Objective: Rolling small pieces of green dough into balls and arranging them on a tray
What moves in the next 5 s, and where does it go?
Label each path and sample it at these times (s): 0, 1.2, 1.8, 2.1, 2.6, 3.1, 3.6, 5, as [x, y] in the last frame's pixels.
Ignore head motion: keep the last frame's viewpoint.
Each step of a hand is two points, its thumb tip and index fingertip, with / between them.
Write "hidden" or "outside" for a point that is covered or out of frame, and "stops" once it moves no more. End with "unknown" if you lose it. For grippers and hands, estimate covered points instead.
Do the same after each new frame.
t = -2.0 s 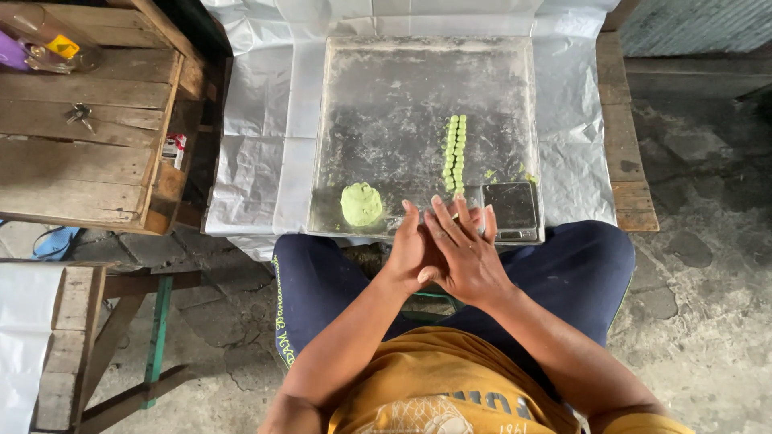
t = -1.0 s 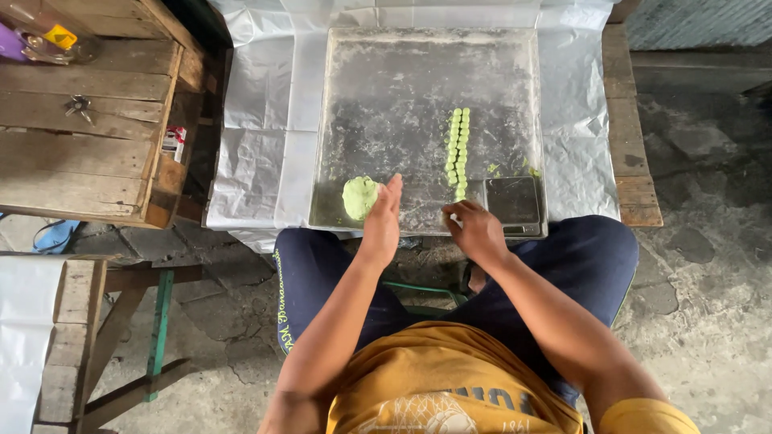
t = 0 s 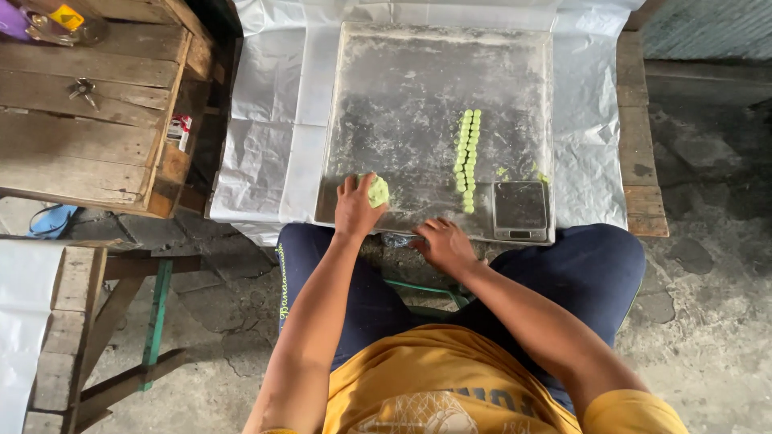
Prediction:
large lump of green dough: [375, 192] [403, 229] [415, 252] [428, 242] [433, 223] [421, 225] [419, 207] [426, 236]
left hand: [383, 206]/[373, 176] [410, 250]/[408, 219] [402, 221]/[417, 206] [406, 221]/[415, 199] [444, 222]/[440, 196] [411, 195]/[406, 204] [417, 219]/[393, 181] [447, 262]/[426, 210]
right hand: [411, 239]/[414, 233] [392, 261]/[404, 206] [410, 228]/[414, 250] [419, 209]/[419, 234] [468, 214]/[454, 174] [478, 192]/[432, 186] [408, 236]/[431, 196] [433, 232]/[432, 212]

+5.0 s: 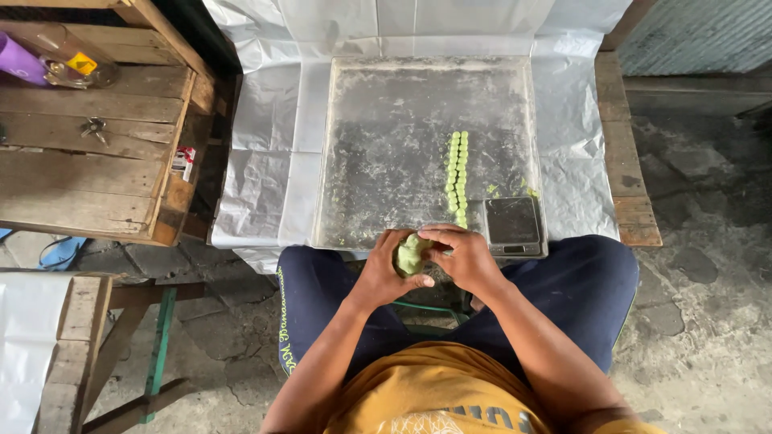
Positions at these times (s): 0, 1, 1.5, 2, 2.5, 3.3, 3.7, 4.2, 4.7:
large lump of green dough: [410, 254] [387, 235] [354, 212] [344, 213] stops
small green dough piece: hidden [441, 262] [466, 226] [463, 227] [468, 234] [496, 223] [508, 218] stops
left hand: [437, 279]/[416, 229] [394, 237]/[391, 226] [366, 224]/[347, 200] [364, 221]/[336, 190] [400, 235]/[400, 215] [443, 259]/[435, 241] [430, 259]/[422, 244] [426, 254]/[421, 245] [425, 253]/[422, 246]
right hand: [424, 250]/[422, 231] [441, 267]/[444, 255] [469, 232]/[476, 219] [475, 215]/[458, 216] [471, 227]/[462, 240] [440, 257]/[437, 250] [507, 224]/[512, 219] [522, 203]/[521, 201] [505, 218]/[509, 211]

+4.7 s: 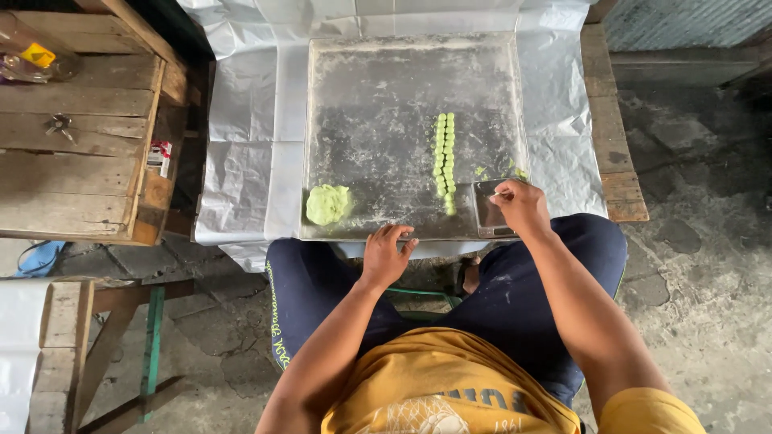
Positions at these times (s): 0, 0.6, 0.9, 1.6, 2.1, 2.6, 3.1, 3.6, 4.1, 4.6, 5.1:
left hand: [415, 239]/[411, 232] [414, 238]/[411, 232] [413, 235]/[410, 225] [393, 216]/[429, 208] [394, 214]/[449, 215] [403, 213]/[458, 209] [398, 211]/[465, 218] [395, 212]/[467, 218] [391, 211]/[459, 218] [409, 208]/[457, 197] [402, 208]/[465, 210]
right hand: [494, 200]/[498, 193] [494, 200]/[498, 194] [498, 196]/[489, 193] [414, 231]/[406, 208] [412, 278]/[403, 203] [407, 276]/[411, 195] [406, 283]/[411, 200] [408, 277]/[419, 193] [408, 273]/[418, 192] [406, 278]/[409, 192] [407, 271]/[414, 190]

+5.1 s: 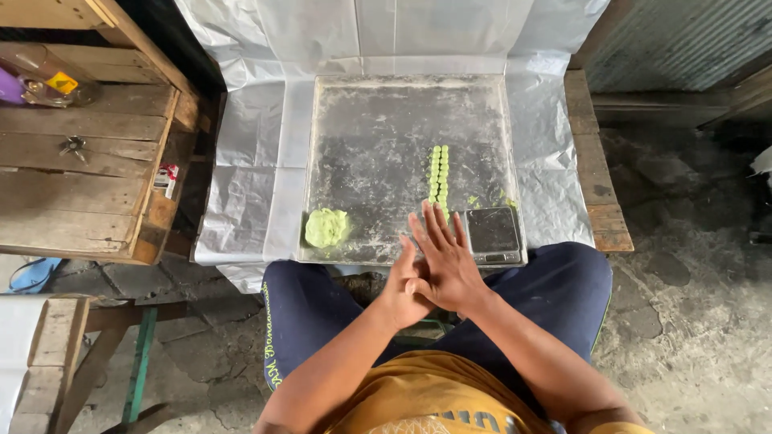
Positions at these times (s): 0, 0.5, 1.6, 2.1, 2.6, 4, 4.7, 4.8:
left hand: [399, 233]/[458, 236] [389, 233]/[448, 239] [400, 238]/[459, 254] [392, 243]/[442, 232] [377, 245]/[438, 236] [399, 248]/[461, 247] [370, 237]/[434, 233] [386, 238]/[446, 240]
right hand: [403, 293]/[411, 216] [405, 305]/[407, 225] [406, 308]/[413, 229] [405, 322]/[403, 249] [400, 336]/[391, 261] [379, 369]/[360, 280] [400, 343]/[384, 269] [404, 317]/[400, 241]

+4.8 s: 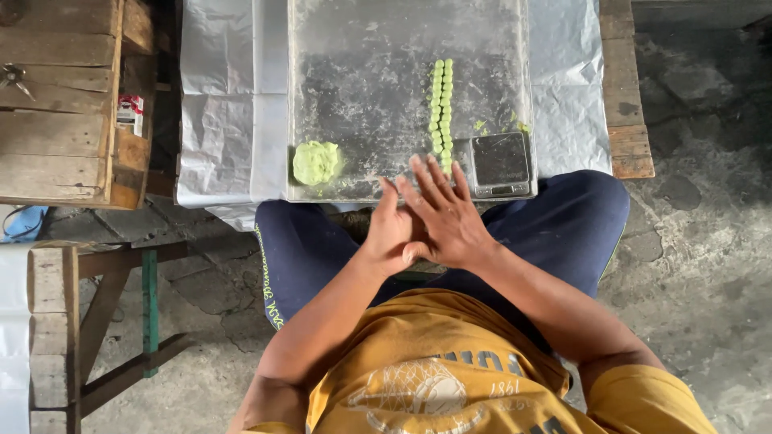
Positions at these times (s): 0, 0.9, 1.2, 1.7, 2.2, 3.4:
left hand: [381, 175]/[450, 175] [375, 171]/[454, 165] [378, 279]/[374, 186] [382, 177]/[457, 170] [379, 169]/[454, 166] [394, 176]/[468, 181]
right hand: [404, 262]/[398, 178] [388, 308]/[372, 224] [385, 283]/[377, 191] [401, 266]/[397, 170] [400, 263]/[402, 171] [404, 268]/[396, 170]

